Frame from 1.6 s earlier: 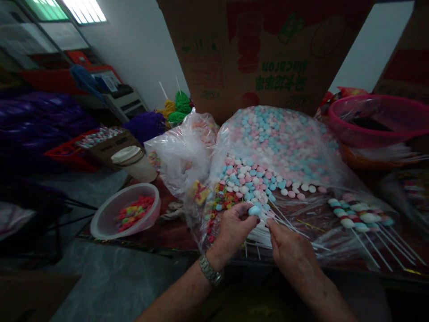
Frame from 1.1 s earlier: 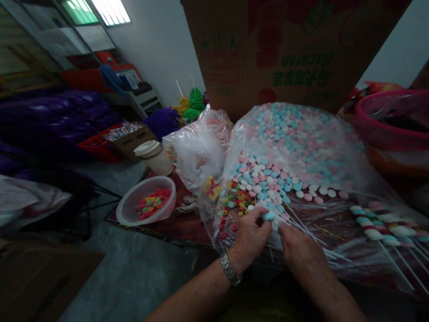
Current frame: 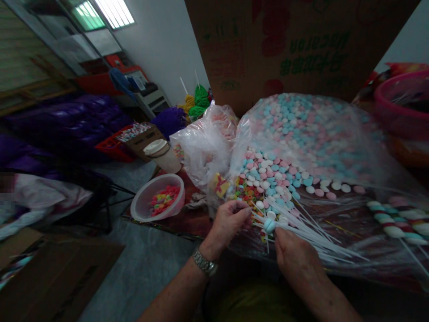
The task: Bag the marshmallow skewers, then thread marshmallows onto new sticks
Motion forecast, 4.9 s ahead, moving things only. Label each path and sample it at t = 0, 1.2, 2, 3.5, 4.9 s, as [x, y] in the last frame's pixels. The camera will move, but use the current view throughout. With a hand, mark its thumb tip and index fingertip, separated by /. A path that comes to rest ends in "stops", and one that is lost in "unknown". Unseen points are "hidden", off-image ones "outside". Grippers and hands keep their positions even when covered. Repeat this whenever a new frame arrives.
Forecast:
white skewer stick: [274, 230] [278, 229] [273, 231] [314, 208] [313, 223]
blue and white marshmallow: [269, 225] [274, 225] [269, 226] [312, 198] [307, 217]
yellow gummy ring: hidden hidden hidden [309, 187] [297, 206]
left hand: [252, 209]/[250, 211] [243, 206]/[245, 208] [250, 208]/[251, 209] [266, 192]/[266, 192] [289, 201]/[284, 199]
right hand: [280, 239]/[274, 242] [284, 237]/[279, 243] [282, 240]/[276, 245] [301, 207]/[301, 208] [311, 232]/[301, 238]

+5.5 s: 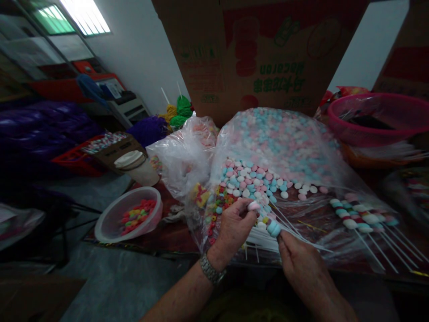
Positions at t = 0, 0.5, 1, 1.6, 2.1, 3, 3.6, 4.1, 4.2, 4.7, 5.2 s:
white skewer stick: [279, 235] [277, 237] [264, 234] [261, 237] [298, 198] [261, 238] [249, 234] [249, 234] [249, 234] [269, 229] [275, 223]
blue and white marshmallow: [273, 229] [271, 230] [261, 229] [257, 232] [294, 192] [256, 234] [245, 229] [244, 230] [244, 230] [265, 225] [270, 221]
pink and white marshmallow: [253, 207] [255, 213] [258, 218] [252, 222] [250, 224] [247, 226] [237, 220] [236, 222] [237, 223] [257, 218] [262, 212]
orange gummy ring: hidden hidden hidden hidden hidden [225, 213] [229, 215] [229, 218] [233, 217] [249, 213] [257, 208]
left hand: [256, 212]/[258, 206] [251, 218]/[257, 207] [254, 226]/[262, 214] [254, 208]/[255, 218] [248, 195]/[248, 195] [224, 209]/[226, 209] [225, 219]/[230, 217] [227, 222]/[232, 223] [228, 223]/[233, 220] [235, 224]/[239, 221] [234, 234]/[238, 234]
right hand: [281, 241]/[275, 247] [279, 243]/[272, 246] [267, 237]/[261, 244] [260, 239]/[251, 239] [290, 198]/[290, 199] [261, 241]/[258, 250] [253, 243]/[249, 247] [251, 243]/[248, 249] [252, 237]/[249, 244] [266, 236]/[268, 222] [275, 230]/[272, 225]

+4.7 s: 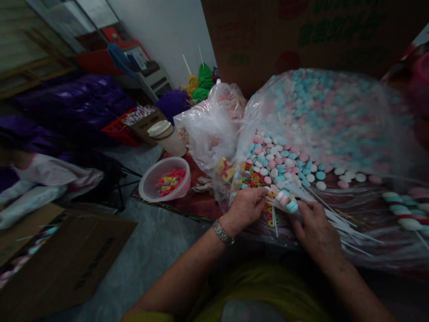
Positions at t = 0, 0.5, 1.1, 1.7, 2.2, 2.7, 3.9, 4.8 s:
white skewer stick: [297, 211] [307, 206] [292, 226] [289, 224] [298, 205] [307, 180] [307, 207] [301, 221]
blue and white marshmallow: [292, 206] [301, 203] [285, 222] [283, 220] [293, 199] [305, 174] [304, 199] [296, 215]
pink and white marshmallow: [283, 198] [292, 193] [274, 212] [273, 208] [285, 190] [300, 164] [299, 186] [287, 203]
orange gummy ring: [274, 192] [286, 188] [269, 208] [269, 202] [279, 187] hidden hidden hidden
green gummy ring: hidden hidden [263, 200] [266, 197] [276, 185] [297, 156] [295, 175] [280, 195]
left hand: [261, 201]/[265, 198] [258, 209]/[262, 210] [264, 204]/[266, 200] [264, 203]/[270, 199] [269, 189]/[270, 177] [267, 193]/[272, 188] [282, 189]/[276, 180] [273, 195]/[275, 182]
right hand: [292, 217]/[295, 204] [307, 214]/[301, 208] [297, 234]/[289, 235] [294, 232]/[286, 233] [296, 204]/[294, 208] [296, 179]/[296, 181] [301, 215]/[296, 223] [302, 227]/[294, 233]

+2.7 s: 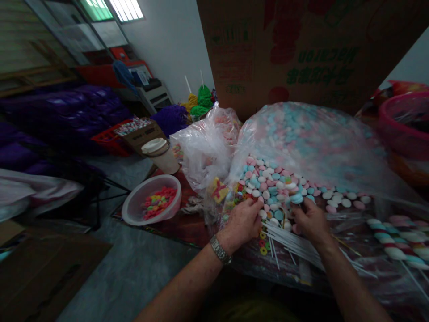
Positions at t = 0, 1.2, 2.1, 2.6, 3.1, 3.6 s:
white skewer stick: [300, 205] [300, 236] [294, 250] [291, 250] [286, 251] [280, 253]
blue and white marshmallow: [297, 199] [297, 228] [289, 244] [286, 243] [282, 245] [274, 246]
pink and white marshmallow: [292, 189] [292, 213] [280, 229] [280, 229] [275, 229] [265, 235]
blue and white marshmallow: hidden [266, 211] [266, 213] [272, 214] [270, 215] [256, 223]
green gummy ring: [289, 181] [288, 201] [273, 221] hidden hidden hidden
left hand: [260, 218]/[265, 212] [275, 216]/[270, 206] [266, 221]/[269, 207] [272, 218]/[271, 210] [270, 217]/[269, 209] [260, 211]/[259, 209]
right hand: [289, 204]/[289, 206] [294, 245]/[290, 254] [295, 257]/[288, 264] [294, 259]/[285, 264] [289, 261]/[277, 257] [284, 261]/[274, 265]

